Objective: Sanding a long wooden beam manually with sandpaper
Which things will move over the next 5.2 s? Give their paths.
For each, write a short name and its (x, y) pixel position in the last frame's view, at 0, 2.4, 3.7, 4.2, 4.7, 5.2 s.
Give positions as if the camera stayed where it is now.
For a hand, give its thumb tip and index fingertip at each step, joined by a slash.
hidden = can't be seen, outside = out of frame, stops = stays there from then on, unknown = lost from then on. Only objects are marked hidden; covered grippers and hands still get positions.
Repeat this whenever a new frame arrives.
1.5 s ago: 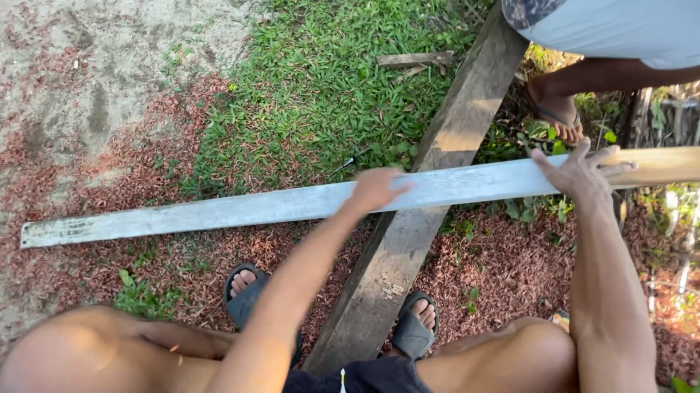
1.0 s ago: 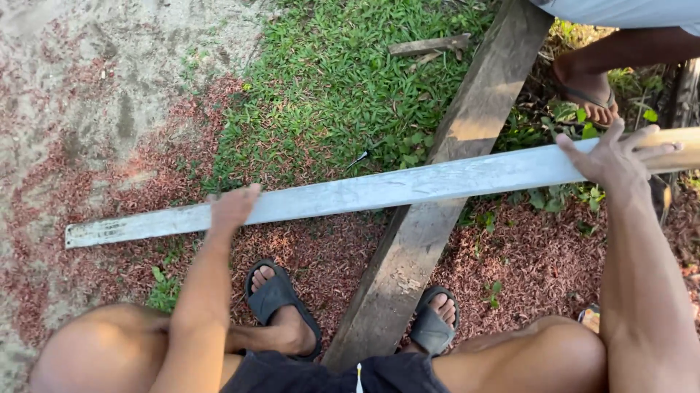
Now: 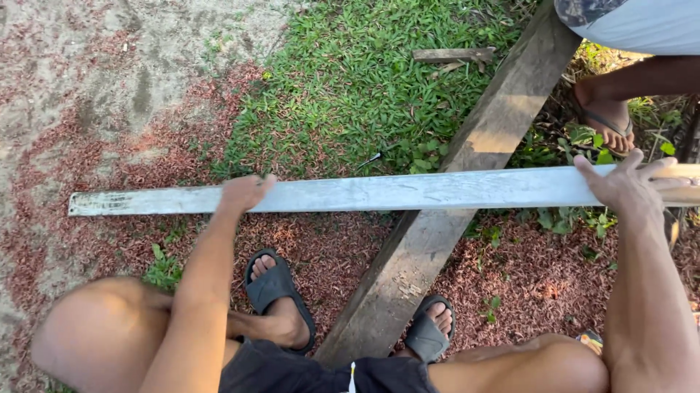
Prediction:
small piece of sandpaper: (260, 180) (571, 178) (331, 212) (559, 185) (392, 192) (463, 174)
left hand: (276, 175)/(258, 180) (264, 173)/(276, 156) (293, 183)/(297, 161) (261, 181)/(262, 164) (280, 178)/(280, 159) (258, 178)/(255, 159)
right hand: (576, 157)/(642, 153) (549, 188)/(553, 172) (312, 235)/(323, 199) (521, 186)/(566, 172) (369, 216)/(376, 194) (427, 196)/(460, 169)

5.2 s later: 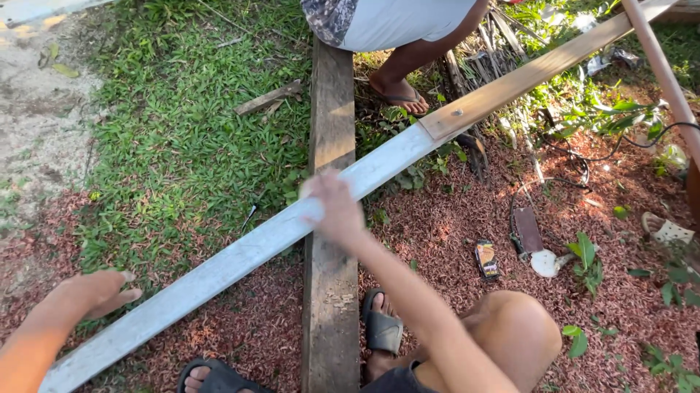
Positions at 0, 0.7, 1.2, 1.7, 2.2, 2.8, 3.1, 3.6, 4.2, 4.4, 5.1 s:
small piece of sandpaper: (315, 184) (404, 141) (259, 268) (390, 145) (266, 250) (295, 199) (272, 218) (321, 169) (377, 144) (383, 144) (332, 170)
left hand: (142, 295)/(130, 278) (126, 306)/(117, 291) (156, 287)/(148, 268) (144, 298)/(136, 280) (157, 289)/(148, 270) (129, 306)/(115, 289) (161, 285)/(154, 266) (128, 307)/(113, 292) (143, 295)/(136, 278) (129, 308)/(119, 299) (140, 291)/(120, 288)
right hand: (299, 216)/(311, 182) (377, 159)/(400, 133) (284, 265)/(248, 265) (392, 151)/(382, 142) (259, 290)/(249, 253) (272, 233)/(290, 188) (261, 252)/(259, 216) (299, 206)/(314, 168) (362, 162)/(365, 138) (364, 166)/(375, 137) (318, 196)/(316, 172)

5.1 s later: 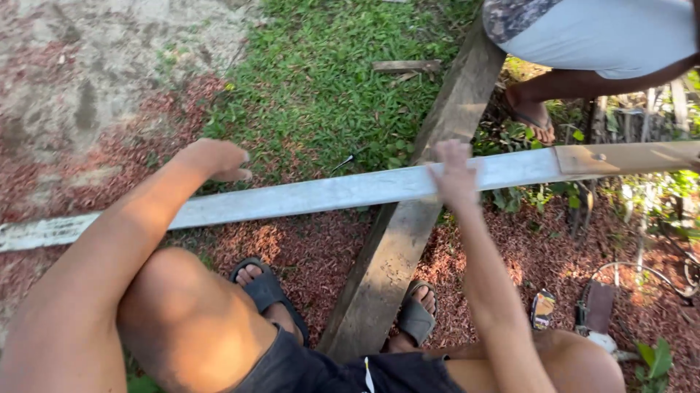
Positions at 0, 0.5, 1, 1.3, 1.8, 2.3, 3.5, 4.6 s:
small piece of sandpaper: (452, 150) (385, 164) (454, 151) (533, 160) (306, 208) (509, 153) (369, 179) (522, 151)
left hand: (250, 175)/(235, 166) (231, 176)/(212, 171) (235, 181)/(224, 169) (241, 185)/(235, 173) (251, 181)/(244, 165) (218, 193)/(214, 173) (240, 184)/(237, 166) (250, 182)/(244, 166)
right hand: (427, 168)/(435, 145) (355, 195)/(369, 160) (448, 158)/(444, 149) (531, 174)/(529, 153) (314, 212)/(299, 198) (519, 171)/(521, 144) (342, 204)/(360, 169) (498, 162)/(519, 143)

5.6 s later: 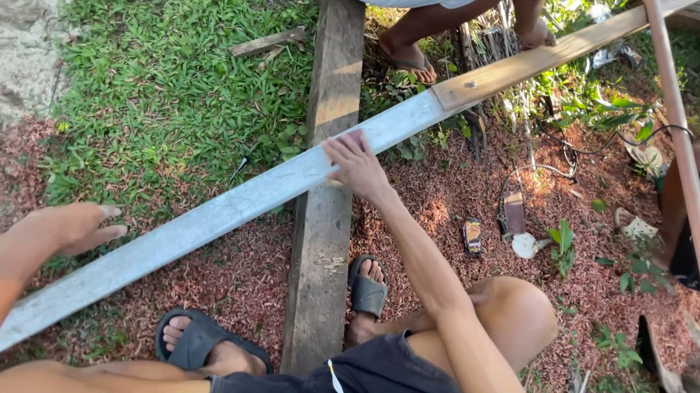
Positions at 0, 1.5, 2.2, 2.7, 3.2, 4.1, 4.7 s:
small piece of sandpaper: (349, 143) (255, 196) (306, 163) (298, 165) (288, 158) (364, 122) (423, 98)
left hand: (127, 232)/(116, 210) (101, 251)/(78, 248) (113, 247)/(103, 228) (119, 244)/(107, 224) (122, 240)/(112, 221) (111, 246)/(100, 222) (109, 257)/(98, 238)
right hand: (325, 177)/(321, 143) (252, 234)/(230, 204) (297, 197)/(287, 168) (270, 191)/(279, 154) (280, 180)/(278, 162) (340, 141)/(376, 111) (409, 112)/(423, 94)

